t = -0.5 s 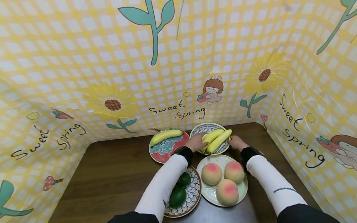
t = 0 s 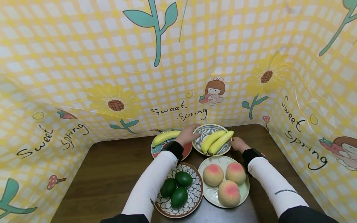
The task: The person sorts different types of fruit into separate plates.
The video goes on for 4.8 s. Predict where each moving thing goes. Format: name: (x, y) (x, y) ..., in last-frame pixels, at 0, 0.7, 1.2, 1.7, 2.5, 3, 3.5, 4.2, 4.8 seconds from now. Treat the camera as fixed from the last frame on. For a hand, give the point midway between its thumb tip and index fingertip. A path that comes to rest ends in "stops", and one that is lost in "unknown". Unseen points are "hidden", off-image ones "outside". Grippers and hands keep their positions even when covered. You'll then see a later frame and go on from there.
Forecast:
yellow banana: (166, 136) (166, 136) (166, 136) (168, 133) (171, 133) (171, 134) (172, 134) (171, 134) (172, 129)
left hand: (195, 129) (168, 125) (154, 131) (154, 136) (160, 136) (160, 138) (160, 138) (159, 139) (161, 136)

